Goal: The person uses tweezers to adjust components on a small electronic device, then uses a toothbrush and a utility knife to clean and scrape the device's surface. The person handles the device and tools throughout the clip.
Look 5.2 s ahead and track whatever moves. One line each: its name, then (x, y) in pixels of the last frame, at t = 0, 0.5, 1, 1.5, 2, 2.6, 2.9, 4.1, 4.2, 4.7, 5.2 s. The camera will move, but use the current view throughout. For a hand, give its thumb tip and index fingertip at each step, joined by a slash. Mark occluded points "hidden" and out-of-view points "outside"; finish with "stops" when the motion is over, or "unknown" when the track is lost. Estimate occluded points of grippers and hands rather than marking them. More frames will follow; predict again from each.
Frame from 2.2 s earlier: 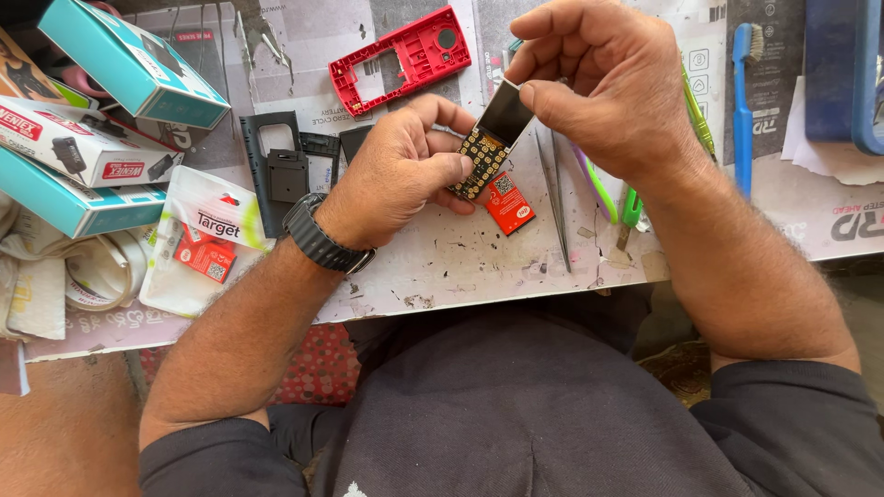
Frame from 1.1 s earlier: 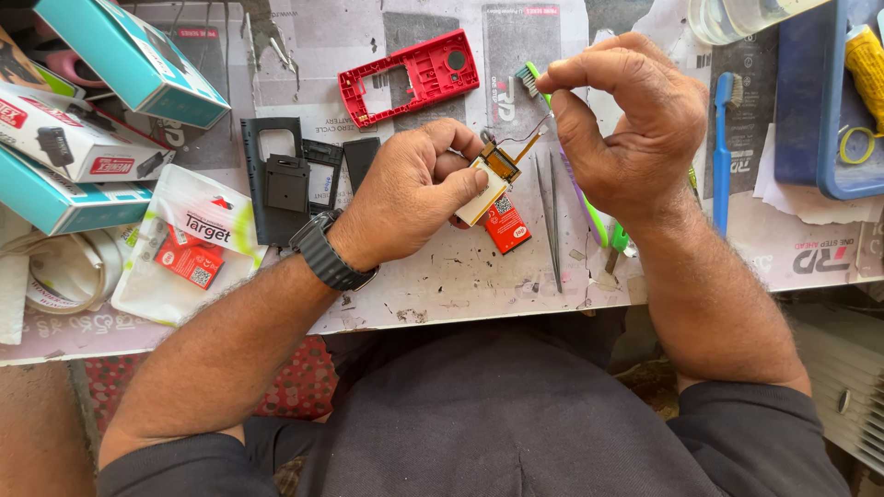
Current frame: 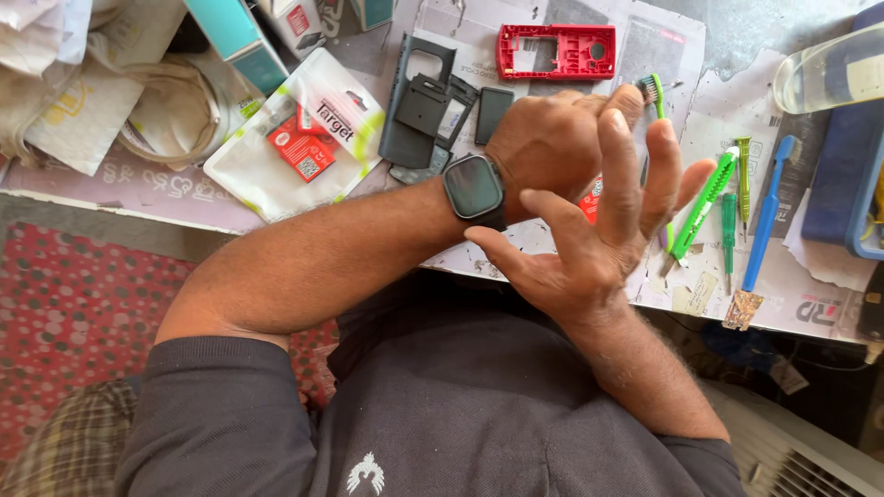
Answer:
phone circuit board with screen: hidden hidden hidden hidden (641, 111) (609, 143) (610, 163) (605, 162) (605, 161) (601, 166) (599, 180)
green and purple toothbrush: (662, 131) (662, 131) (662, 131) (662, 131) (662, 131) (662, 131) (662, 131) (671, 159) (671, 159) (722, 172) (683, 201)
left hand: (639, 135)/(632, 80) (649, 146)/(627, 107) (651, 141)/(636, 109) (649, 129)/(632, 109) (642, 120)/(636, 101) (622, 131)/(622, 120) (618, 160)/(618, 148) (626, 145)/(624, 150) (628, 140)/(624, 152) (619, 142)/(624, 152) (622, 160)/(642, 177)
right hand: (479, 231)/(529, 196) (480, 221)/(516, 195) (480, 235)/(525, 206) (596, 144)/(610, 137) (546, 248)/(582, 223) (695, 213)/(733, 186) (706, 204)/(737, 171) (665, 171)/(680, 174) (664, 168)/(677, 174) (719, 185)/(741, 185) (675, 204)/(704, 180)

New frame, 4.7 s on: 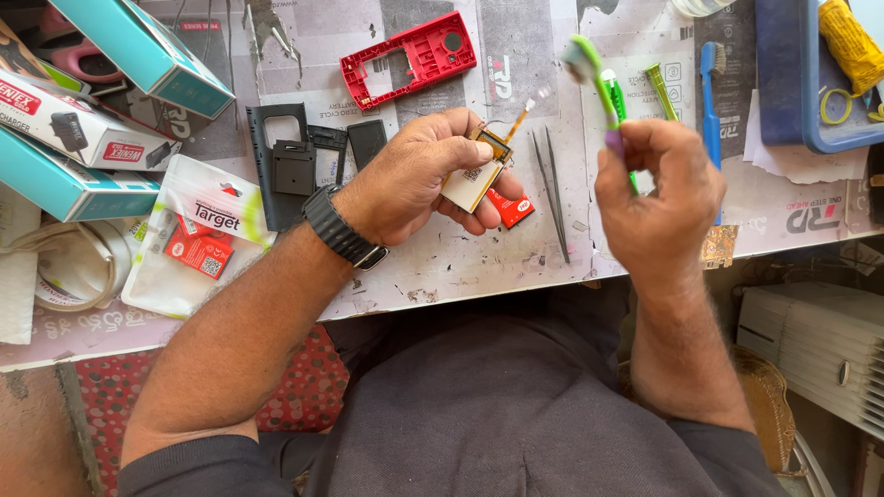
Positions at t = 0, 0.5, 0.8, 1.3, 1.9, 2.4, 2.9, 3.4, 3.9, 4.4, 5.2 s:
phone circuit board with screen: (477, 171) (479, 187) (477, 182) (477, 168) (459, 175) (448, 147) (470, 179) (486, 178) (492, 182) (495, 186) (495, 189)
green and purple toothbrush: (610, 127) (586, 168) (611, 150) (561, 154) (561, 154) (561, 154) (641, 113) (643, 104) stops
green utility knife: (617, 108) (617, 108) (617, 108) (615, 112) (690, 107) (529, 281) (598, 178) (608, 239) (605, 232) (607, 224) (602, 221)
red phone battery: (511, 206) (511, 206) (511, 206) (511, 206) (511, 206) (506, 208) (581, 146) (593, 139) stops
left hand: (481, 143)/(495, 149) (489, 161)/(524, 166) (481, 161)/(516, 162) (478, 149)/(508, 150) (463, 165)/(487, 165) (441, 126)/(471, 113) (471, 161)/(501, 148) (493, 166)/(516, 165) (500, 167)/(523, 175) (505, 168)/(525, 180) (505, 168)/(525, 183)
right hand: (608, 145)/(629, 138) (572, 178)/(589, 146) (592, 168)/(611, 139) (610, 132)/(628, 106) (645, 125)/(657, 114) (502, 265)/(512, 242) (584, 164)/(598, 139) (565, 198)/(581, 177) (549, 195)/(565, 167) stops

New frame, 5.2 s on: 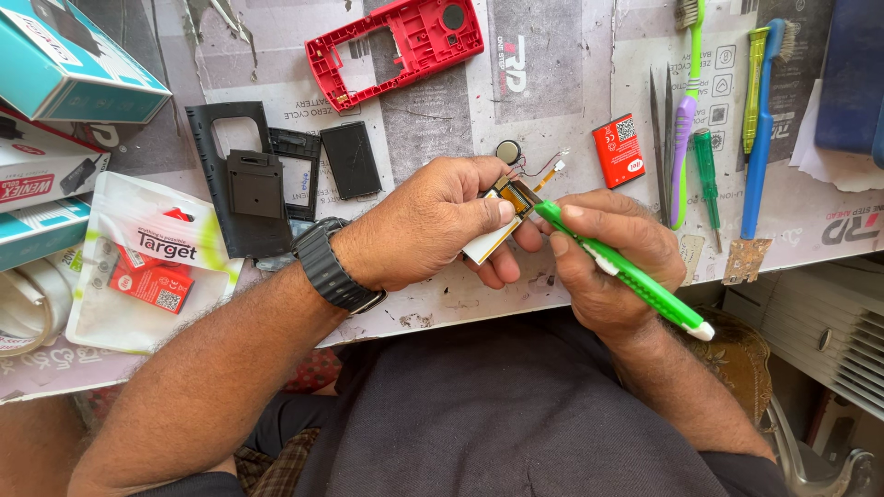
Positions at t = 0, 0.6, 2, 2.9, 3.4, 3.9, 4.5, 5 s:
phone circuit board with screen: (495, 224) (493, 221) (486, 220) (484, 221) (488, 207) (486, 208) (482, 219) (489, 232)
green utility knife: (617, 265) (617, 265) (626, 273) (617, 275) (664, 143) (588, 76) stops
blue toothbrush: (761, 131) (761, 131) (761, 131) (761, 131) (761, 131) (761, 131) (761, 131) (748, 99)
left hand: (508, 203)/(530, 215) (507, 204)/(530, 216) (502, 200)/(521, 209) (497, 206)/(517, 214) (496, 192)/(521, 188) (496, 188)/(519, 185) (497, 197)/(522, 190) (514, 220)/(547, 197)
right hand: (555, 228)/(575, 212) (551, 229)/(569, 213) (567, 232)/(576, 221) (562, 235)/(572, 228) (664, 114)/(659, 100) (693, 121)/(716, 126) (829, 163)/(837, 156) (752, 176)/(777, 161)

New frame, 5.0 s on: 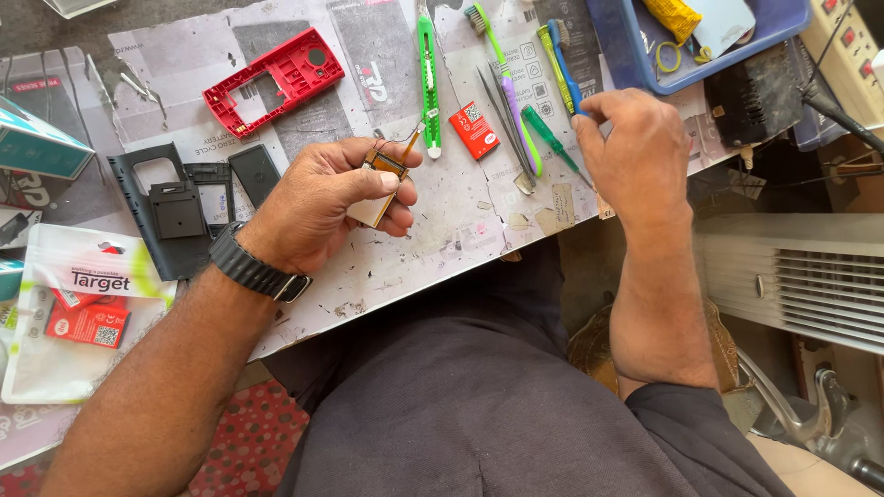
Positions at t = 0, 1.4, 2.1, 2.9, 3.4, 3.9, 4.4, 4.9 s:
phone circuit board with screen: (374, 191) (378, 156) (333, 193) (333, 193) (333, 193) (333, 193) (333, 193) (359, 189)
blue toothbrush: (570, 83) (629, 106) outside outside outside outside (647, 147) (460, 253)
left hand: (392, 178)/(418, 161) (411, 161)/(408, 151) (496, 11)/outside outside outside outside (438, 41)/outside (386, 228)/(331, 195)
right hand: (574, 119)/(585, 104) (604, 130)/(608, 100) (635, 48)/outside outside outside outside (611, 164)/(620, 81) (468, 251)/(447, 215)

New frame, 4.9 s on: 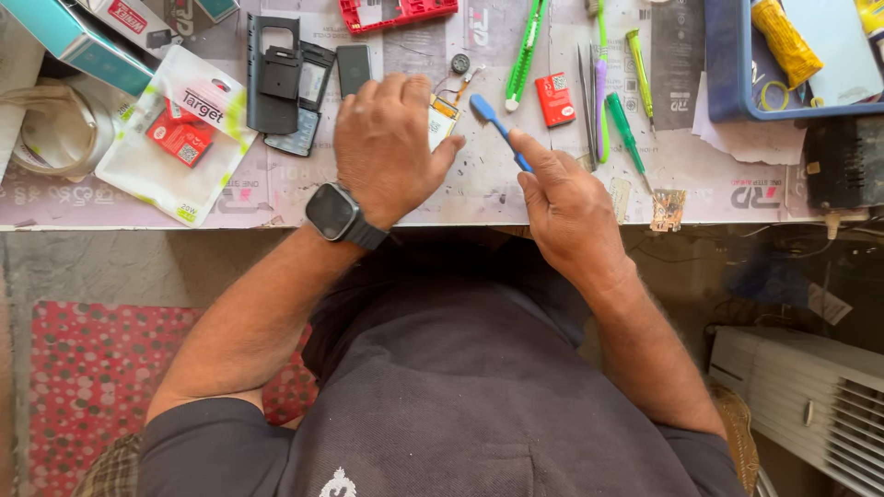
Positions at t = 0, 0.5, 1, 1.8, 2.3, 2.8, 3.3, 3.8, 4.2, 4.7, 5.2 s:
phone circuit board with screen: (441, 123) (448, 134) (456, 138) (458, 142) (456, 143) (460, 143) (459, 149) stops
blue toothbrush: (518, 152) (489, 139) (484, 141) (489, 146) (486, 144) (490, 142) (470, 131) (481, 139) (483, 140) (473, 129) (497, 126)
left hand: (456, 141)/(423, 92) (440, 145)/(432, 119) (447, 140)/(436, 122) (449, 139)/(436, 116) (449, 135)/(436, 112) (449, 139)/(439, 115) stops
right hand: (522, 177)/(515, 133) (511, 181)/(491, 136) (504, 175)/(479, 126) (513, 180)/(484, 134) (511, 178)/(483, 135) (525, 181)/(495, 136) (503, 170)/(476, 125) (512, 179)/(486, 137) (512, 182)/(485, 138) (505, 173)/(475, 128) (525, 166)/(499, 114)

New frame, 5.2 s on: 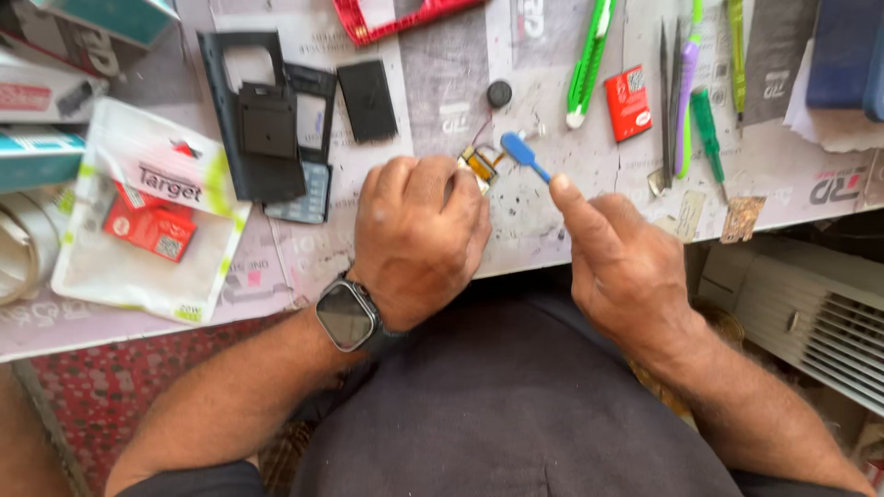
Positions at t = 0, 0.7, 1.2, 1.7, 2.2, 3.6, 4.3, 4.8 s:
blue toothbrush: (547, 178) (518, 191) (517, 186) (525, 176) (518, 197) (521, 194) (517, 196) (525, 178)
right hand: (578, 224)/(555, 174) (556, 231)/(526, 183) (553, 227)/(523, 180) (554, 226)/(532, 175) (547, 232)/(522, 188) (550, 234)/(525, 192) (545, 233)/(521, 189) (555, 223)/(530, 176)

